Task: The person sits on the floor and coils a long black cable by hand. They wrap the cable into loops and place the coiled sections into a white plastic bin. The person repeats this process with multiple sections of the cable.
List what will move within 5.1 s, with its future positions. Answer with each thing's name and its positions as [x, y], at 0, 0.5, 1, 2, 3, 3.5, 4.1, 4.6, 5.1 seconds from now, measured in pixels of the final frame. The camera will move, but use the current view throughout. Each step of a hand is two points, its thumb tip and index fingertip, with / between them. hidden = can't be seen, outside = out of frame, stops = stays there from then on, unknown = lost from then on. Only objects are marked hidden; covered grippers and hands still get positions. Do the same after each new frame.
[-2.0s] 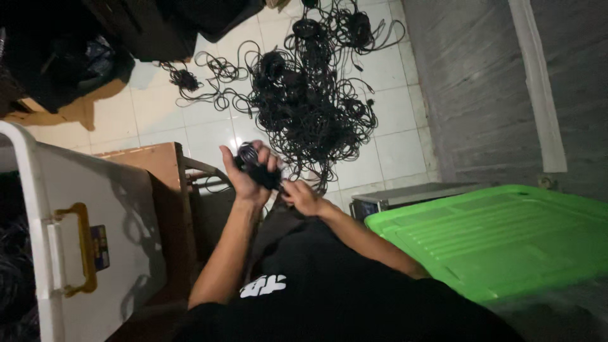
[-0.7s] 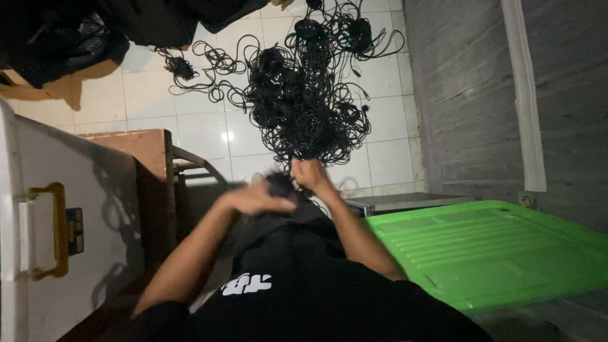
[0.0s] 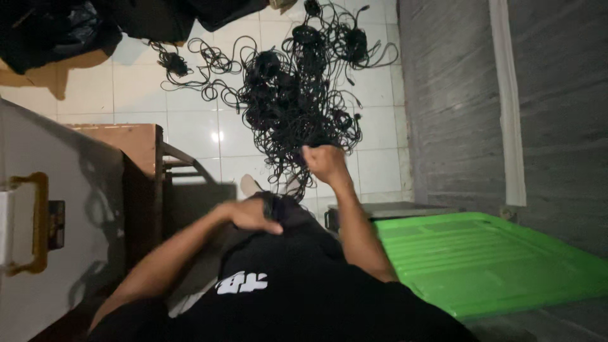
coiled black cable: [272, 206] [270, 171] [249, 162] [266, 182] [253, 165] [266, 181] [270, 183] [270, 142] [279, 109]
left hand: [278, 232]/[271, 220] [275, 162]/[285, 177] [268, 152]/[265, 152] [249, 172]/[274, 178] [263, 148]/[270, 154] [290, 199]/[278, 199] [302, 205]/[290, 195] [283, 145]/[287, 165] [287, 102]/[298, 117]
right hand: [304, 149]/[312, 161] [277, 182]/[277, 192] [279, 176]/[282, 189] [289, 179]/[290, 187] [284, 180]/[281, 190] [285, 166]/[288, 177] [280, 152]/[286, 159] [282, 137]/[279, 123] [297, 109]/[300, 83]

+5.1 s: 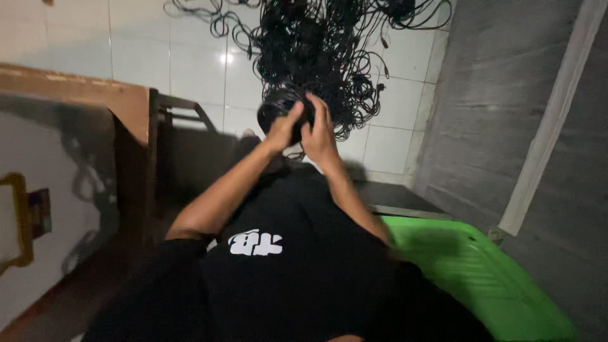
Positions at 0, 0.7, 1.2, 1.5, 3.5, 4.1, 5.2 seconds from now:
coiled black cable: [284, 112] outside outside outside [4, 259] [20, 259] outside
left hand: [295, 105]/[306, 115] outside outside outside unknown
right hand: [303, 120]/[312, 93] outside outside outside outside [2, 262]/outside outside

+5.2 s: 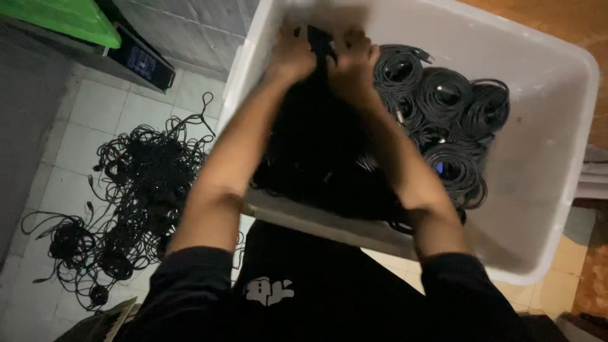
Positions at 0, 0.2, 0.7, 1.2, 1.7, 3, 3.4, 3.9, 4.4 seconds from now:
coiled black cable: [319, 46] [329, 67] hidden hidden hidden hidden hidden hidden hidden
left hand: [311, 49]/[300, 24] [319, 82]/[317, 56] [310, 264]/[319, 225] [199, 230]/[189, 221] [144, 195]/[132, 191] [129, 113]/[138, 111] [51, 93]/[48, 95] outside outside
right hand: [326, 60]/[336, 31] [346, 103]/[350, 65] [331, 298]/[328, 253] [232, 202]/[220, 188] [153, 167]/[114, 159] [121, 94]/[127, 101] [34, 84]/[40, 90] outside/[4, 98] outside

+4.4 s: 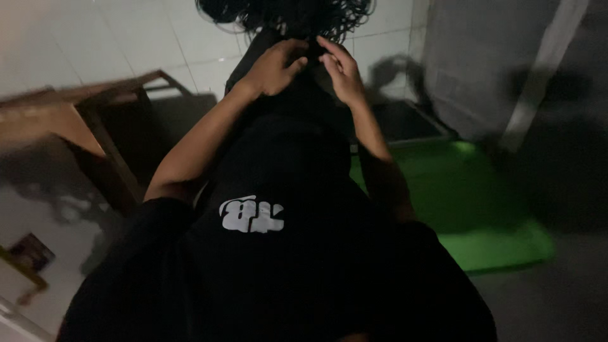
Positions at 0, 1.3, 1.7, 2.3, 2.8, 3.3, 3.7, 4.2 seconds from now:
loose black cable: hidden hidden hidden [284, 44] [285, 67] [276, 224] [218, 195] [198, 207]
left hand: [306, 61]/[306, 44] outside outside [278, 44]/[284, 39] [266, 70]/[266, 68] [258, 261]/[258, 241] [211, 206]/[210, 198] [186, 211]/[191, 204]
right hand: [325, 57]/[321, 39] outside outside [287, 45]/[290, 41] [326, 98]/[341, 100] [311, 236]/[319, 201] [246, 195]/[252, 191] [247, 203]/[253, 204]

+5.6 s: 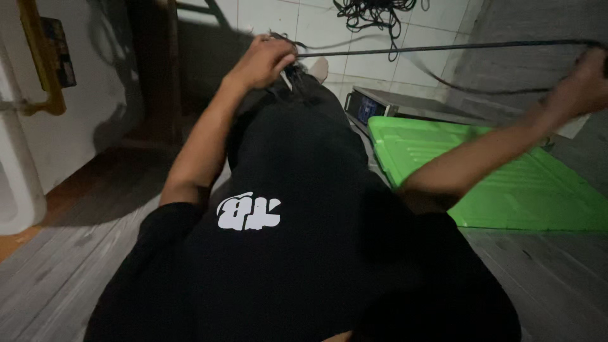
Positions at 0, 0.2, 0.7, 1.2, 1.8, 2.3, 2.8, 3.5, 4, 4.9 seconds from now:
loose black cable: [309, 55] [320, 53] [324, 45] [337, 48] [322, 33] [323, 67] [287, 53] [341, 60] [319, 52] [325, 61]
left hand: [295, 60]/[295, 56] [317, 65]/[320, 58] [318, 65]/[321, 33] [309, 55]/[321, 46] [283, 30]/[281, 15] [334, 46]/[328, 35] unknown
right hand: [577, 57]/outside [453, 52]/[503, 26] [343, 48]/[347, 42] [391, 24]/[392, 23] [377, 33]/[379, 34] [329, 80]/[321, 43] [323, 63]/[319, 73] [368, 63]/[362, 68] [400, 58]/[391, 61] [336, 59]/[343, 50]

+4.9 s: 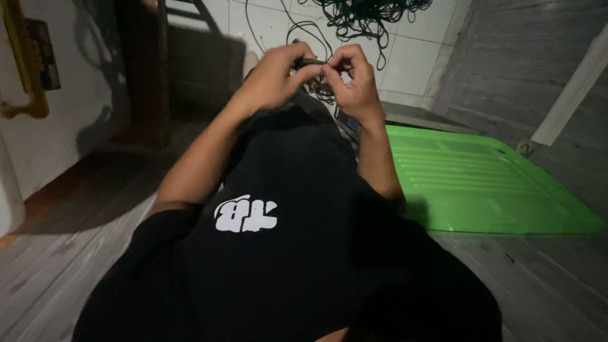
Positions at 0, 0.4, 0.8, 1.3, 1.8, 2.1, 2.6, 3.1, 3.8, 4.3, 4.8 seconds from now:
loose black cable: [315, 68] [314, 55] [317, 74] [325, 66] [323, 69] [328, 62] [323, 70] [304, 60] [319, 78] [312, 74] [317, 80]
left hand: [320, 76]/[312, 67] [277, 75]/[270, 70] [313, 73]/[308, 74] [305, 99]/[317, 108] [289, 37]/[302, 40] [317, 98]/[325, 113] [308, 70]/[297, 75] [313, 53]/[299, 56] [330, 103]/[321, 117] [316, 67]/[305, 102] [316, 71]/[306, 98]
right hand: [326, 66]/[333, 58] [452, 54]/[457, 25] [320, 89]/[317, 75] [364, 49]/[370, 50] [332, 78]/[338, 89] [339, 42]/[340, 43] [347, 65]/[354, 84] [310, 92]/[315, 93] [347, 40]/[347, 67] [318, 60]/[326, 77] [333, 85]/[318, 85]

